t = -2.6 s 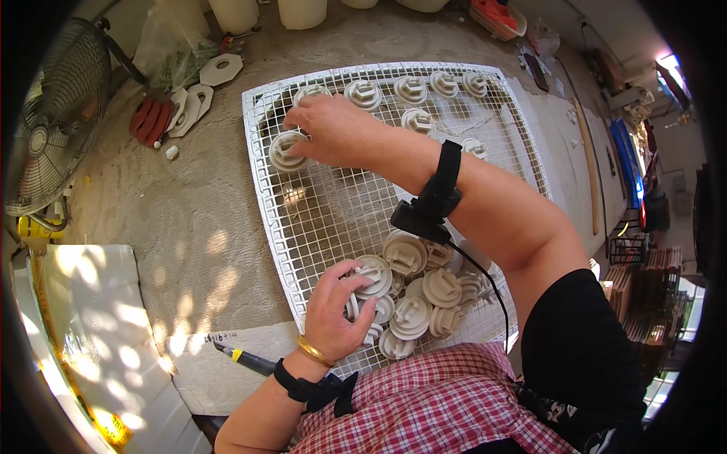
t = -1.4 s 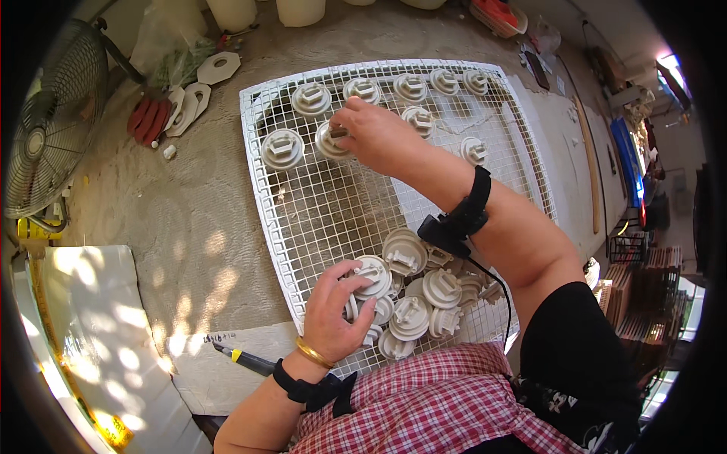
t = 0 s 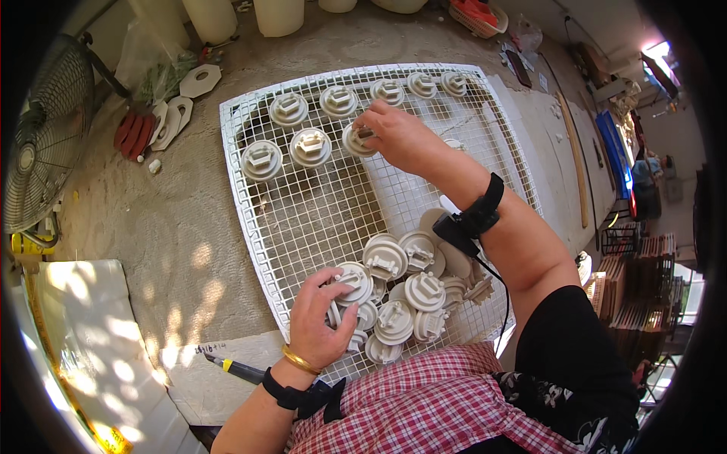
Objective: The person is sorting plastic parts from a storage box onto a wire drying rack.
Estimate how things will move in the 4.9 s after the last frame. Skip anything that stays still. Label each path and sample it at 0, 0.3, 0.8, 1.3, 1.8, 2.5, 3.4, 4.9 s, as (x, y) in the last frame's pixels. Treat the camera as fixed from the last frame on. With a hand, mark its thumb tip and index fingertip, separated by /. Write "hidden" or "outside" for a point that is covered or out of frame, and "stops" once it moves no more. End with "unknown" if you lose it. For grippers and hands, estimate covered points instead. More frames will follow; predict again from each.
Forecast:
white round plastic part: (452, 148) (452, 148) (454, 155) (418, 132) (404, 128) stops
white round plastic part: (385, 259) (385, 259) (385, 259) (385, 259) (385, 259) (408, 257) (452, 165) (442, 121)
right hand: (370, 143)/(361, 126) (373, 136)/(368, 120) (462, 160)/(451, 140) (427, 139)/(426, 127) (413, 132)/(412, 116) (418, 273)/(408, 242) (458, 169)/(459, 154) (469, 200)/(461, 188)

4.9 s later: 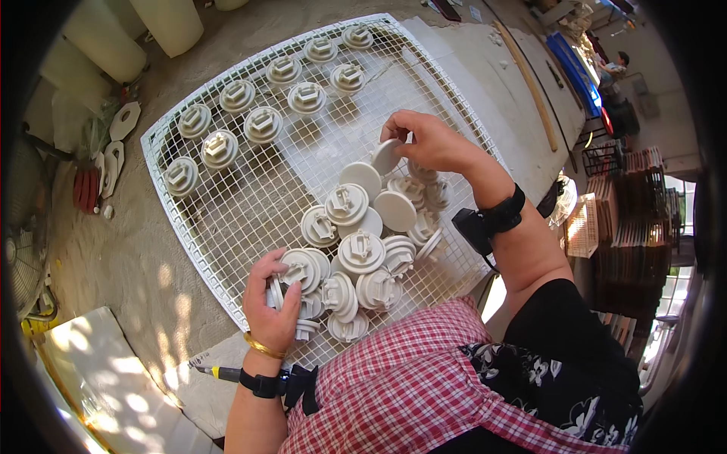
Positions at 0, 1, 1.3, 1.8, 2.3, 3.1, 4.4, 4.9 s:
white round plastic part: (387, 155) (392, 123) (403, 117) (393, 79) (376, 67) stops
white round plastic part: (359, 182) (359, 182) (359, 182) (359, 182) (359, 182) (386, 119) (410, 56) (409, 56)
right hand: (399, 151)/(385, 141) (400, 126)/(397, 106) (409, 117)/(413, 101) (400, 89)/(396, 77) (386, 73)/(379, 60) (401, 130)/(398, 122) (417, 62)/(413, 52) (381, 66)/(372, 48)

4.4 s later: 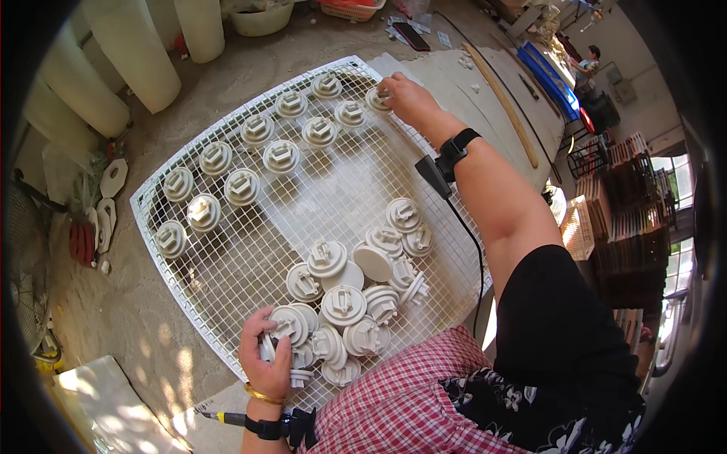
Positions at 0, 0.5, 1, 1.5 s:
right hand: (388, 102)/(382, 92) (351, 113)/(341, 96) (323, 144)/(310, 125) (294, 164)/(276, 146)

